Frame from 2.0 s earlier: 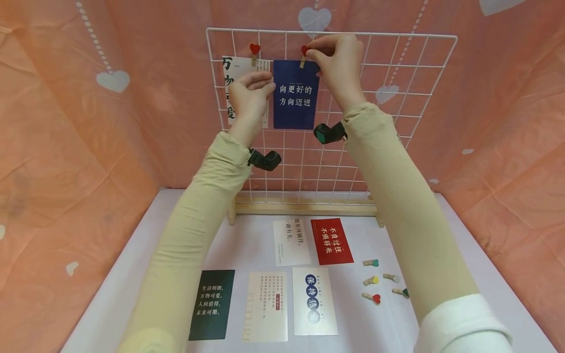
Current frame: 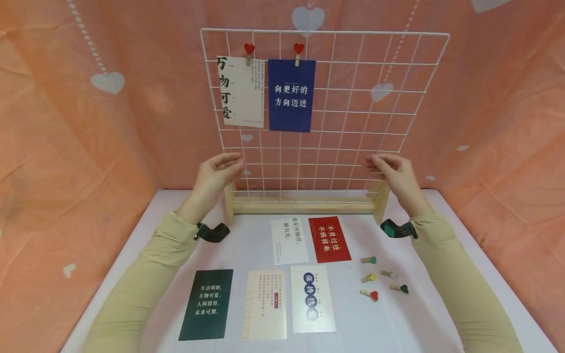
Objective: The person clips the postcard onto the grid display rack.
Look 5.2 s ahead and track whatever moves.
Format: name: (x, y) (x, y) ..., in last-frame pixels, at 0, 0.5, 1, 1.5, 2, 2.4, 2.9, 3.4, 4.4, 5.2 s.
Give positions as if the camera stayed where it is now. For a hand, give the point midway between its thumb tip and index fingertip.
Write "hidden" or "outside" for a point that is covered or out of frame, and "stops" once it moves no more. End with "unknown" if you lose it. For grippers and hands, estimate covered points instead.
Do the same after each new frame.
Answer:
left hand: (238, 158) (233, 186) (241, 208) (256, 218) (261, 216) (265, 217) (268, 220) stops
right hand: (366, 158) (377, 189) (382, 212) (379, 237) (371, 248) (368, 254) (365, 257) stops

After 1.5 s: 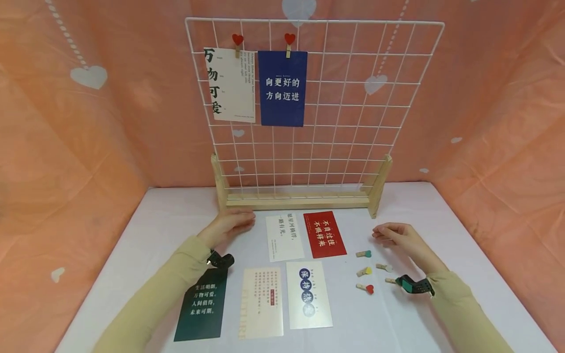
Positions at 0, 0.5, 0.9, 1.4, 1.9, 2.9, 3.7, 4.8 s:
teal heart clip: (365, 254) (365, 254) (365, 254) (363, 254) (363, 254) (362, 253) (362, 253) (367, 242)
left hand: (250, 216) (256, 212) (260, 214) (263, 217) (264, 218) (264, 220) (262, 220) (260, 214)
right hand: (374, 231) (366, 242) (363, 248) (360, 252) (360, 253) (360, 254) (360, 254) (365, 243)

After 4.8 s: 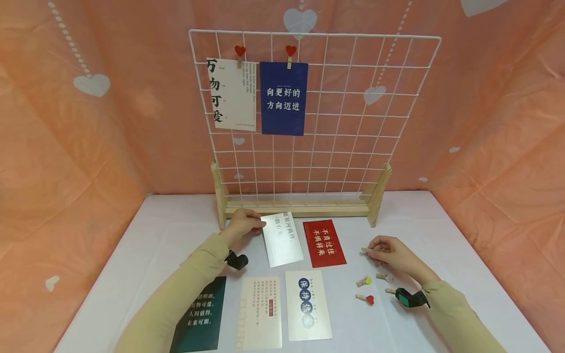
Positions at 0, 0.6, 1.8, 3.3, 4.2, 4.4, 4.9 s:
white postcard with dark lettering: (282, 239) (279, 236) (286, 220) (306, 193) (321, 156) (321, 146) (328, 124)
teal heart clip: (366, 251) (369, 241) (365, 216) (357, 169) (356, 130) (356, 123) (359, 99)
left hand: (260, 222) (258, 218) (266, 199) (285, 171) (299, 132) (300, 123) (304, 101)
right hand: (365, 252) (367, 239) (364, 213) (359, 167) (355, 129) (357, 120) (358, 96)

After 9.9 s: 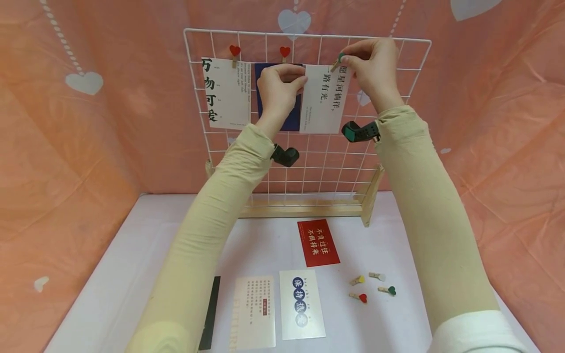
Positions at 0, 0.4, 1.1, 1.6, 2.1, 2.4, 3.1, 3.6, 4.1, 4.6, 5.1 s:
left hand: (303, 72) (302, 75) (299, 78) (296, 85) (290, 96) (286, 104) (268, 158) (266, 179) (268, 194) (273, 206) (280, 215)
right hand: (339, 53) (339, 53) (339, 52) (344, 52) (347, 68) (347, 83) (351, 127) (359, 151) (366, 183) (372, 211) (371, 236)

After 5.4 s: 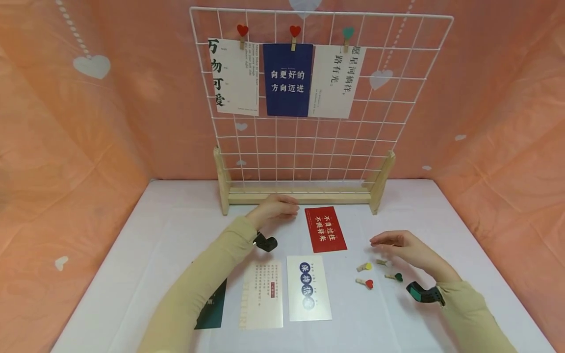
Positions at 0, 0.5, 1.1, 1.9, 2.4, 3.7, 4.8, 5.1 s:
yellow heart clip: (365, 267) (365, 267) (365, 267) (364, 266) (364, 266) (362, 265) (368, 243) (371, 239)
left hand: (294, 207) (299, 208) (302, 208) (302, 210) (303, 211) (305, 211) (310, 209) (312, 210)
right hand: (372, 246) (367, 257) (365, 260) (361, 264) (361, 264) (362, 264) (368, 243) (370, 240)

